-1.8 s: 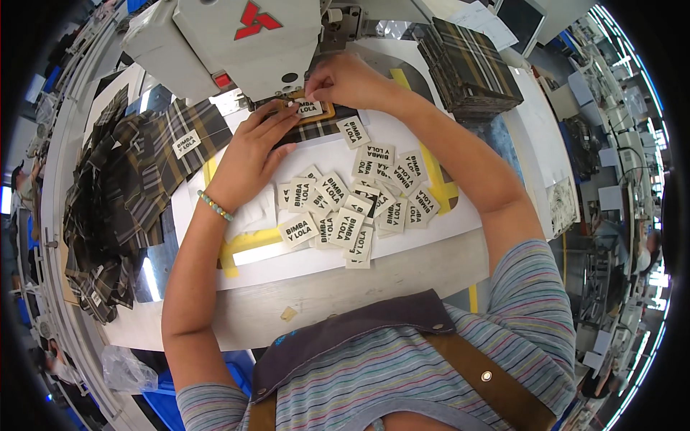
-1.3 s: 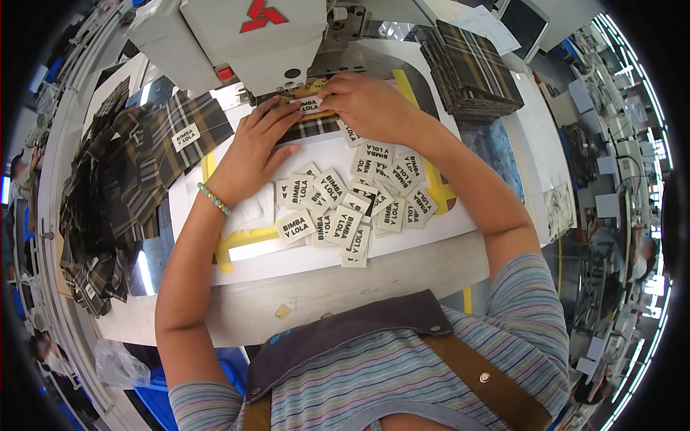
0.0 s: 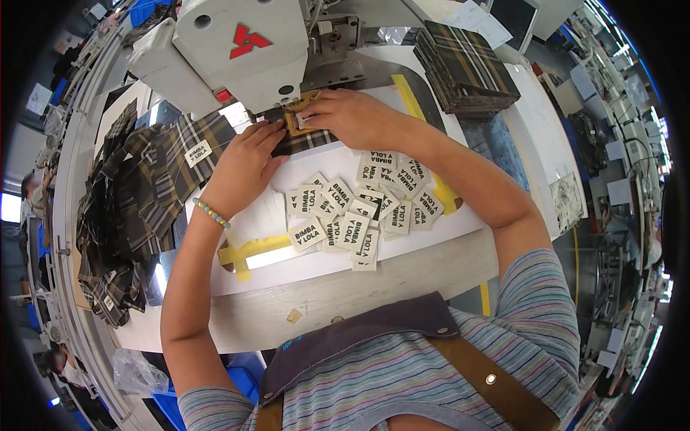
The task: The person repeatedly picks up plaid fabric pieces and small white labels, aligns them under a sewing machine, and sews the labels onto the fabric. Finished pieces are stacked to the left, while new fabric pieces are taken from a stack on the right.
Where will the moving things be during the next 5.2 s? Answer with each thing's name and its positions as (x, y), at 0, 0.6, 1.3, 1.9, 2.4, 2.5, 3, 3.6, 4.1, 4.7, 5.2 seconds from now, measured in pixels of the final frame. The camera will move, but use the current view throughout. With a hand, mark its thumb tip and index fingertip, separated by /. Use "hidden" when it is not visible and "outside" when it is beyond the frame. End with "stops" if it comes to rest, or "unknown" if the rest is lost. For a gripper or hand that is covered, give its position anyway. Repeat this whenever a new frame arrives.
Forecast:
white BIMBA Y LOLA label: (305, 120) (298, 121) (289, 124) (289, 124) (289, 124) (289, 124) (294, 122) (293, 122) (285, 116) (288, 113) (309, 114)
plaid fabric piece: (308, 135) (308, 135) (308, 135) (308, 135) (308, 135) (308, 135) (308, 135) (308, 135) (308, 135) (308, 135) (306, 120)
pile of white labels: (361, 205) (361, 205) (370, 202) (355, 183) (346, 204) stops
left hand: (280, 158)/(282, 130) (260, 165)/(264, 140) (362, 272)/(355, 188) (355, 221)/(339, 146) (317, 189)/(315, 156) (291, 163)/(292, 140) (286, 155)/(295, 128) (286, 155)/(296, 128) (274, 140)/(281, 118) (255, 152)/(249, 128) (275, 143)/(265, 134)
right hand: (333, 126)/(308, 126) (325, 113)/(303, 116) (398, 192)/(376, 128) (373, 228)/(352, 156) (379, 200)/(357, 158) (383, 182)/(364, 149) (383, 177)/(365, 145) (388, 169)/(374, 140) (391, 161)/(381, 134) (340, 143)/(329, 116) (349, 140)/(348, 124)

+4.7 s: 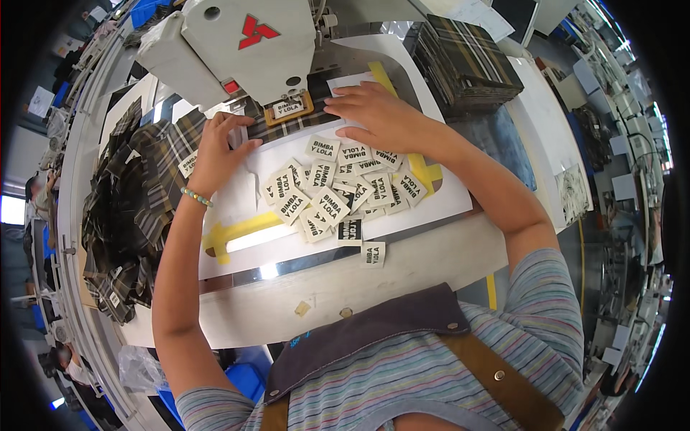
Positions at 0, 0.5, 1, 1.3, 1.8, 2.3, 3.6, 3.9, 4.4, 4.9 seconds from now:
white BIMBA Y LOLA label: (288, 107) (308, 108) (252, 126) (202, 151) stops
plaid fabric piece: (288, 115) (304, 113) (237, 129) (198, 152) (204, 144) stops
pile of white labels: (343, 190) (343, 190) (343, 190) (343, 190) (343, 190) (372, 197) (375, 180) (378, 183) stops
white BIMBA Y LOLA label: (373, 254) (373, 254) (373, 254) (373, 254) (373, 254) (384, 270) hidden hidden hidden hidden
left hand: (256, 146)/(249, 123) (276, 137)/(266, 128) (221, 154)/(214, 151) (167, 185)/(165, 175) (309, 221)/(312, 174) (369, 235)/(374, 179) (375, 204)/(371, 150) (385, 221)/(375, 150) (304, 189)/(292, 156) (226, 210)/(216, 205)
right hand: (340, 135)/(329, 109) (349, 132)/(347, 115) (349, 141)/(340, 128) (371, 150)/(369, 138) (391, 264)/(379, 251) (405, 274)/(398, 269) (379, 212)/(363, 139) (392, 218)/(370, 138) (407, 177)/(388, 118) (405, 150)/(388, 106)

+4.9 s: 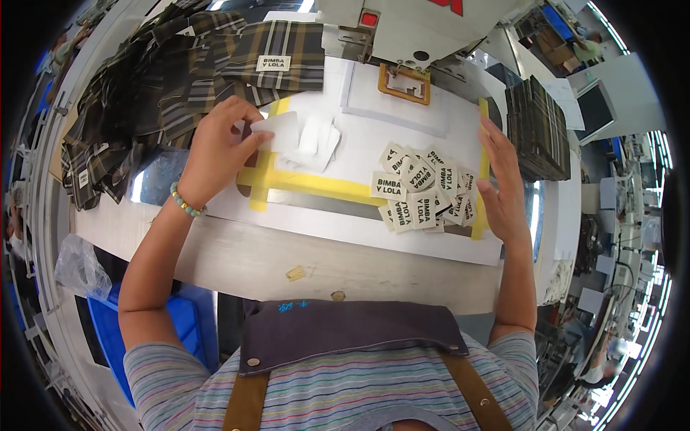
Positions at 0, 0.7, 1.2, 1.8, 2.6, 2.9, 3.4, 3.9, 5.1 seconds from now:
thin white backing sheet: (277, 131) (441, 155) (426, 101) (429, 100) (443, 104) stops
plaid fabric piece: hidden hidden hidden (555, 127) (555, 127) (555, 122) (553, 119) (474, 125) (468, 126)
left hand: (265, 136)/(255, 126) (388, 163)/(389, 142) (382, 154)/(396, 116) (369, 143)/(383, 104) (381, 148)/(393, 99) (358, 146)/(375, 108) (381, 152)/(393, 131) (416, 136)/(435, 128) (404, 128)/(408, 126)
right hand: (474, 177)/(476, 132) (426, 142)/(424, 139) (425, 104)/(424, 95) (401, 144)/(410, 107) (444, 130)/(449, 111) (542, 149)/(545, 139) (553, 145)/(552, 141) (461, 143)/(465, 139) (464, 173)/(473, 159)

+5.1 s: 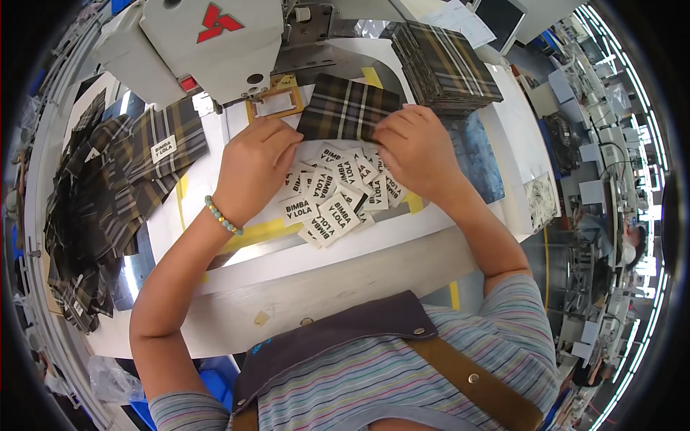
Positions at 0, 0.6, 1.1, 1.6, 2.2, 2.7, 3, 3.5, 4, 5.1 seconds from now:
plaid fabric piece: (348, 110) (327, 111) (343, 103) (303, 103) (276, 117) (273, 128) stops
left hand: (292, 145)/(294, 142) (268, 167)/(276, 156) (291, 154)/(299, 142) (251, 155)/(257, 145) (241, 181)/(241, 149) (243, 183)/(241, 154) (238, 181)/(237, 164) (237, 176)/(233, 164) (245, 179)/(241, 153) (240, 174)/(237, 159)
right hand: (374, 154)/(376, 135) (372, 134)/(368, 129) (396, 135)/(386, 117) (361, 117)/(340, 106) (348, 137)/(331, 116) (344, 154)/(327, 123) (346, 138)/(333, 113) (347, 143)/(328, 119) (344, 143)/(328, 119) (330, 153)/(336, 142)

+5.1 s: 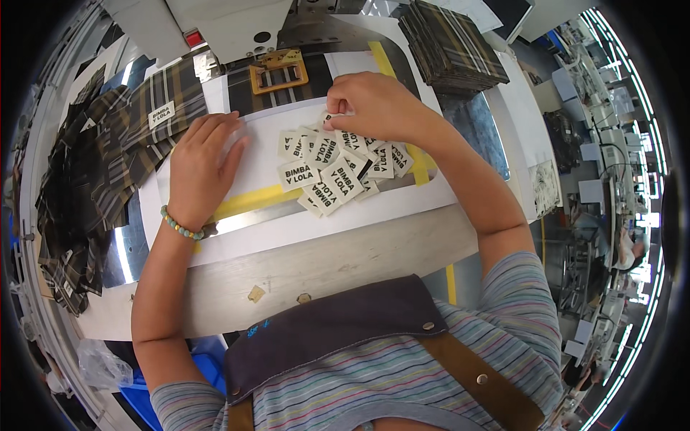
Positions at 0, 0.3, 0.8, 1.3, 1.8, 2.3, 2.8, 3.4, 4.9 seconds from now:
white BIMBA Y LOLA label: (333, 122) (328, 104) (291, 121) (280, 75) (282, 75) (278, 77) (274, 77) (273, 78) (277, 70)
left hand: (239, 139)/(237, 124) (263, 131)/(261, 111) (276, 124)/(274, 124) (263, 110)/(261, 91) (273, 116)/(270, 84) (262, 121)/(261, 88) (248, 118)/(247, 90) (248, 117)/(247, 90) (238, 115)/(247, 89)
right hand: (334, 122)/(341, 112) (331, 105)/(328, 96) (311, 111)/(307, 107) (291, 64)/(289, 63) (308, 68)/(295, 67) (314, 82)/(292, 78) (298, 88)/(271, 84) (295, 85)/(273, 87) (379, 53)/(368, 42)

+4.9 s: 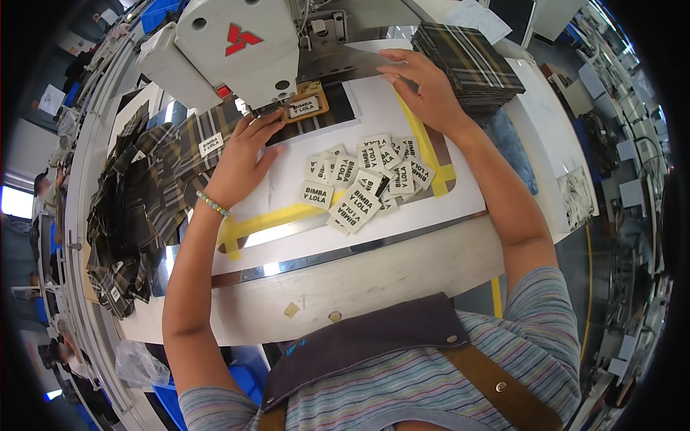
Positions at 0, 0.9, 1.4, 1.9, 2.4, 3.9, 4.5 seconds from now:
plaid fabric piece: (308, 114) (308, 114) (308, 114) (308, 114) (301, 121) (225, 142) (223, 141)
white BIMBA Y LOLA label: (304, 107) (294, 116) (288, 108) (286, 109) (307, 113) (226, 144) (223, 148)
left hand: (274, 148)/(280, 125) (288, 147)/(292, 123) (287, 138)/(290, 113) (250, 144)/(249, 126) (273, 146)/(267, 125) (237, 142)/(236, 122) (282, 218)/(273, 166)
right hand: (391, 81)/(380, 72) (392, 85)/(378, 77) (390, 90)/(378, 83) (363, 115)/(345, 101) (352, 117)/(342, 106) (281, 212)/(278, 211) (301, 180)/(298, 175)

